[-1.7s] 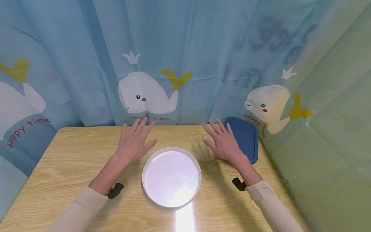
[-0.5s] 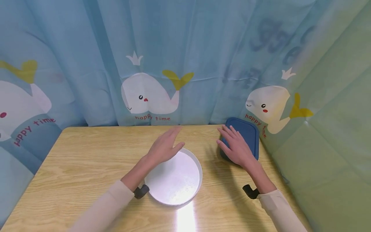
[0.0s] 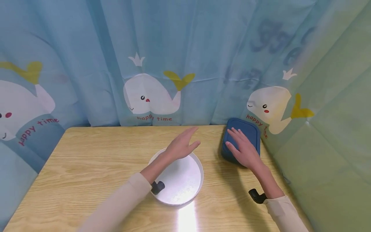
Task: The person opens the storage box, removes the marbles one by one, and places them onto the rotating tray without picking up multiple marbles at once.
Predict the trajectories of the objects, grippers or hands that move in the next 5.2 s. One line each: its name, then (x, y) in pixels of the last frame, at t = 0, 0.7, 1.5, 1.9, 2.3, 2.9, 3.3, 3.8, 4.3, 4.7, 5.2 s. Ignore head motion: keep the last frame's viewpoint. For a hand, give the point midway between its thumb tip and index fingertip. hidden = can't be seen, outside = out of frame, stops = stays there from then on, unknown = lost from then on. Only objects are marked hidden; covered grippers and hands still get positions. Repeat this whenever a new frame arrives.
left hand: (198, 135) (214, 138) (222, 136) (225, 137) (226, 137) (227, 137) (226, 139) stops
right hand: (227, 137) (241, 141) (256, 143) (256, 144) (257, 145) stops

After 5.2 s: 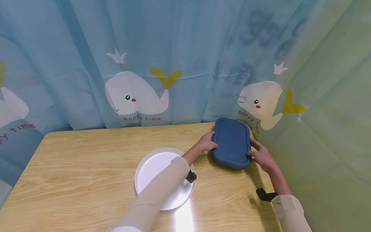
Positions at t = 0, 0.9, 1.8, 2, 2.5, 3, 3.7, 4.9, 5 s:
dark blue storage box: (231, 146) (227, 148) (223, 149) (223, 151) (222, 156) (221, 159) (220, 163) (218, 166) (218, 166)
dark blue box lid: (232, 142) (227, 144) (223, 147) (223, 148) (222, 154) (222, 157) (221, 161) (219, 164) (219, 164)
left hand: (216, 138) (210, 141) (205, 146) (205, 148) (204, 155) (203, 160) (203, 166) (201, 169) (201, 169)
right hand: (249, 145) (245, 147) (241, 148) (241, 149) (240, 153) (239, 155) (239, 158) (236, 161) (235, 161)

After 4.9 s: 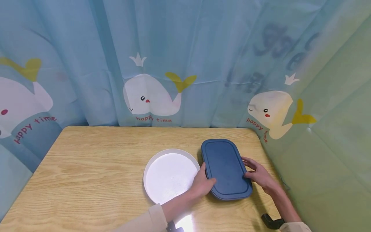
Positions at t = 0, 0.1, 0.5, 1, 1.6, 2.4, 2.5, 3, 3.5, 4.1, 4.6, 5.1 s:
left hand: (209, 171) (209, 171) (209, 171) (209, 174) (211, 184) stops
right hand: (243, 166) (243, 166) (243, 167) (243, 167) (242, 166) (220, 191) stops

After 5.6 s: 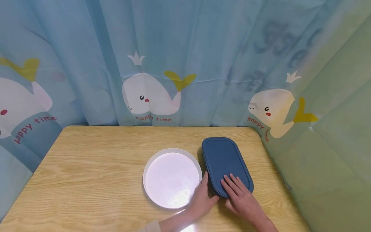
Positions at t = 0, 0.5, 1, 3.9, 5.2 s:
dark blue box lid: (227, 167) (228, 166) (234, 162) hidden (262, 170)
right hand: (224, 190) (227, 187) (236, 182) unknown

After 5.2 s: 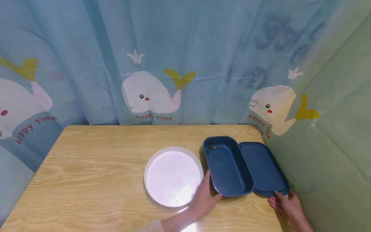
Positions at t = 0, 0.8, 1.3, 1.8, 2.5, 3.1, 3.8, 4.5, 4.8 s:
left hand: (215, 183) (214, 182) (214, 182) (211, 180) (202, 179) (191, 186) (173, 191) (169, 196) (169, 199)
right hand: (282, 191) (285, 191) (286, 192) (282, 182) (259, 166) (242, 158) (229, 146) (221, 143) (220, 144)

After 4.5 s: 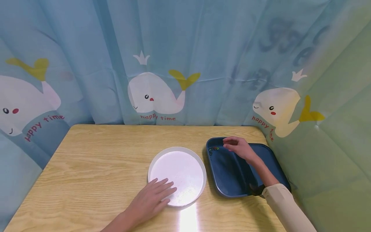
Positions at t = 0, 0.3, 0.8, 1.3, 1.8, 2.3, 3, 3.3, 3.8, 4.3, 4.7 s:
yellow-green glass marble: (217, 148) (217, 148) (217, 148) (217, 148) (218, 149) (218, 148) (219, 147) (218, 145) (207, 142) (194, 145) (184, 149)
left hand: (173, 195) (173, 198) (173, 201) (172, 203) stops
right hand: (224, 144) (223, 145) (221, 146) (219, 148) (218, 149) (219, 149) (219, 148) (218, 145) (207, 144) (194, 147) (184, 150)

